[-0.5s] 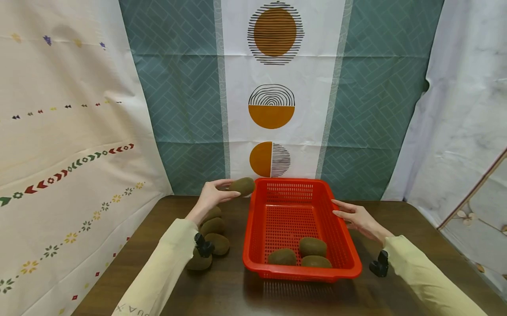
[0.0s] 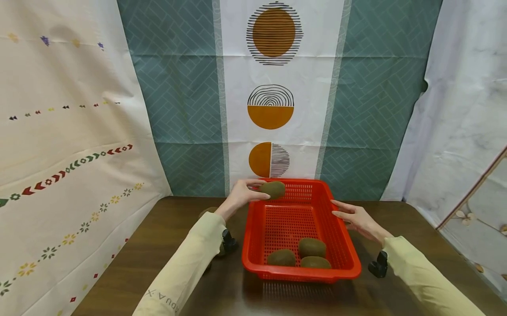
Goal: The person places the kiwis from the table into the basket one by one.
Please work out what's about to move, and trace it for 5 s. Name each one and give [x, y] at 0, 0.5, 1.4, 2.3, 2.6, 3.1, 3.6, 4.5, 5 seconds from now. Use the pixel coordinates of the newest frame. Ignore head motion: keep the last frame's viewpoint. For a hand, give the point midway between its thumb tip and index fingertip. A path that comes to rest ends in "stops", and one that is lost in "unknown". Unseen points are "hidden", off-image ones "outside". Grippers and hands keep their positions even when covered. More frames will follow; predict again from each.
brown kiwi: [272, 190] [296, 198] [312, 215] [309, 230] stops
left hand: [266, 190] [291, 197] [306, 213] [304, 228] [306, 230] [309, 219] [303, 202] [253, 197] [213, 204]

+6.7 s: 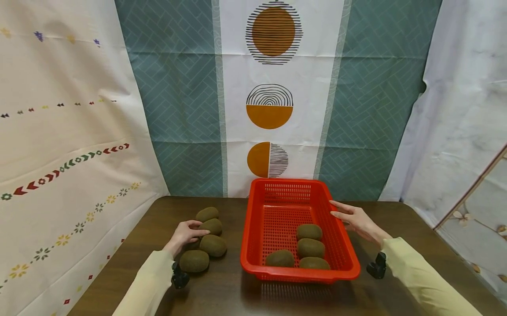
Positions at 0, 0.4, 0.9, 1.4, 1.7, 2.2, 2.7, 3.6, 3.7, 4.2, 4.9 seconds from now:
brown kiwi: [211, 227] [211, 228] [209, 218] [220, 206] [231, 201] [256, 195] [287, 193] [303, 206] [304, 208] [302, 215] [302, 219]
left hand: [203, 229] [203, 229] [201, 218] [212, 207] [224, 201] [249, 194] [280, 190] [299, 203] [300, 205] [299, 212] [299, 218]

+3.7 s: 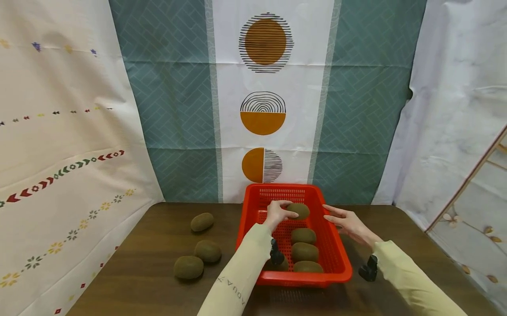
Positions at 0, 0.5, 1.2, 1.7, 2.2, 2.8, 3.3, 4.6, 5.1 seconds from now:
brown kiwi: [297, 212] [296, 219] [296, 223] [294, 220] stops
left hand: [293, 209] [293, 216] [293, 222] [292, 215] [283, 197] [229, 187] [197, 204] [194, 219] [195, 223]

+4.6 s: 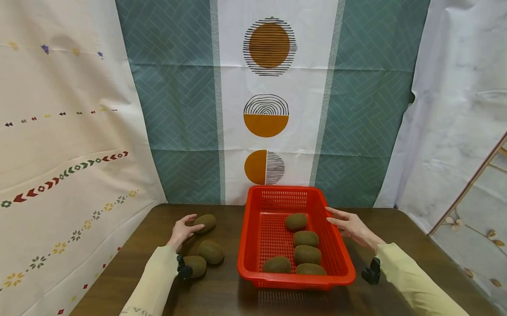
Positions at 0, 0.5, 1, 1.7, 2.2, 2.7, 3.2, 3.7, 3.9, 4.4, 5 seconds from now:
brown kiwi: [204, 223] [204, 224] [199, 221] [219, 210] [237, 206] [262, 218] [274, 226] [280, 235] [282, 238] [284, 245] [286, 243]
left hand: [197, 221] [197, 224] [191, 219] [210, 209] [230, 203] [258, 213] [273, 220] [279, 230] [281, 232] [283, 239] [284, 232]

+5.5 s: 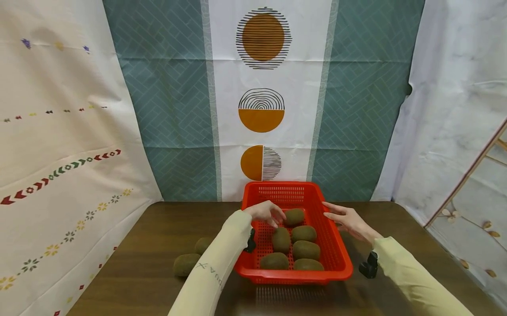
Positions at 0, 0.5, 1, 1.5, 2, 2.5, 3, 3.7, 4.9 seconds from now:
brown kiwi: [186, 265] [186, 265] [186, 265] [186, 265] [186, 265] [186, 265] [186, 265] [186, 267] [195, 235]
left hand: [279, 223] [279, 209] [256, 198] [227, 205] [206, 224] [188, 240] [181, 253] [182, 262] [190, 229]

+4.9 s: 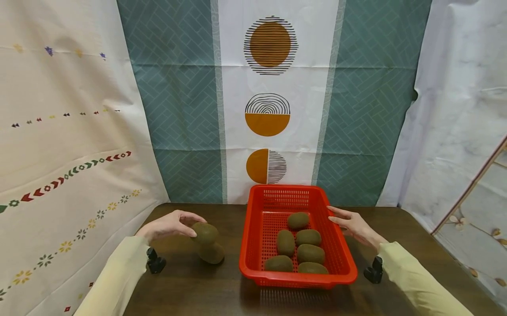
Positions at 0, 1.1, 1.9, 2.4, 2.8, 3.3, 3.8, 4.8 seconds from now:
brown kiwi: [204, 233] [250, 220] [265, 231] [266, 241] [265, 243] stops
left hand: [197, 230] [248, 215] [268, 228] [270, 235] [269, 238] [268, 241] [268, 237] [273, 225]

